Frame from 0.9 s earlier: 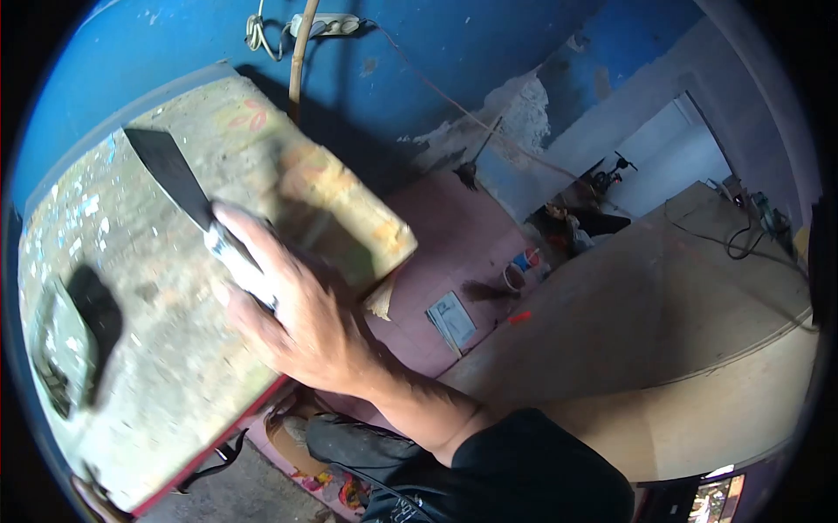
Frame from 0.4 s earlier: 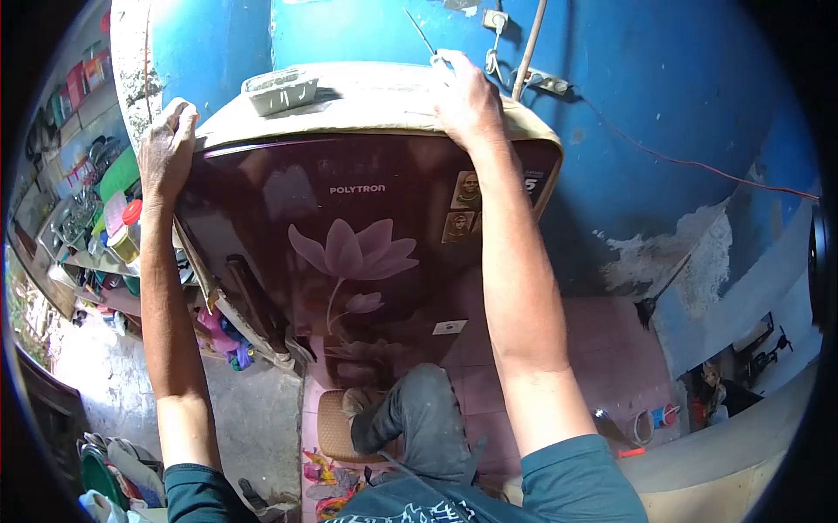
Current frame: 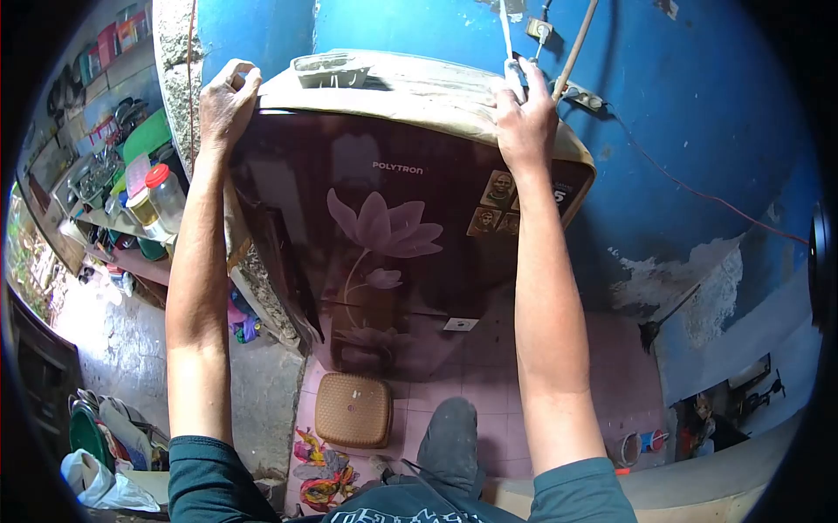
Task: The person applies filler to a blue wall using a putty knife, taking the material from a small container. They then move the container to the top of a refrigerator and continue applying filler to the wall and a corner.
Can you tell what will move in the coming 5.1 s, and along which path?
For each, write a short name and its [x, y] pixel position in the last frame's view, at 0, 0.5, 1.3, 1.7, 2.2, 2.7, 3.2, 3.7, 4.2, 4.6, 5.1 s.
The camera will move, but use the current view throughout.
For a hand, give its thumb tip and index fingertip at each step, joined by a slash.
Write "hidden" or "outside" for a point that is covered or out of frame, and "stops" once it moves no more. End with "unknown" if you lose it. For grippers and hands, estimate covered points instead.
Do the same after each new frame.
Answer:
putty knife with white handle: [509, 55] [603, 166] [556, 328] [531, 374] [612, 192] [533, 10] [515, 10] [509, 3] [514, 13] outside outside
small grey plastic filler container: [331, 71] [331, 71] [331, 71] [320, 74] [316, 76] [309, 81] stops
left hand: [255, 73]/[251, 71] [233, 63]/[239, 59] [258, 56]/[237, 37] [339, 80]/[322, 27] [339, 81]/[316, 31] [331, 81]/[301, 37] [335, 81]/[298, 37] stops
right hand: [503, 84]/[513, 64] [581, 197]/[585, 171] [548, 335]/[554, 326] [528, 382]/[534, 374] [615, 211]/[617, 197] [539, 19]/[538, 8] [517, 22]/[519, 19] [511, 13]/[513, 11] [519, 20]/[519, 18] [502, 0]/outside [503, 12]/[502, 8]

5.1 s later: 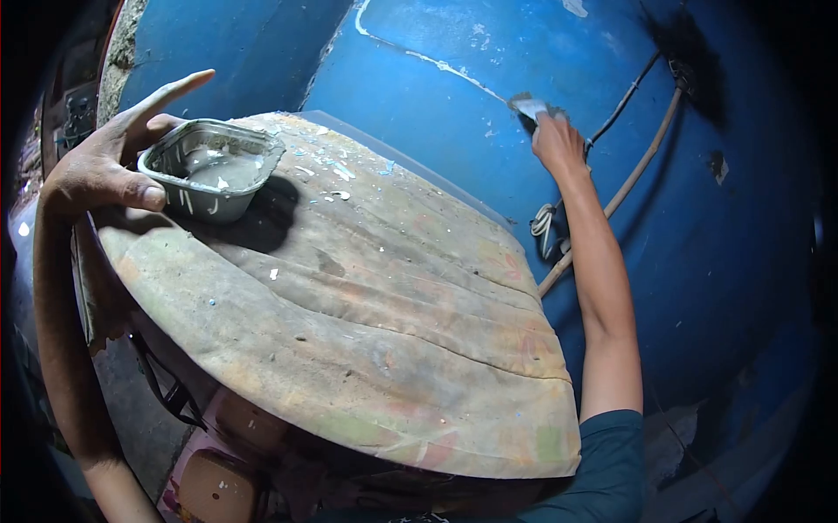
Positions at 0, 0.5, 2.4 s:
putty knife with white handle: [536, 112] [545, 163] outside
small grey plastic filler container: [211, 170] [217, 168] outside
left hand: [167, 209]/[202, 77] [157, 199]/[215, 70] [726, 505]/[720, 456]
right hand: [542, 136]/[542, 129] [554, 180]/[551, 172] outside

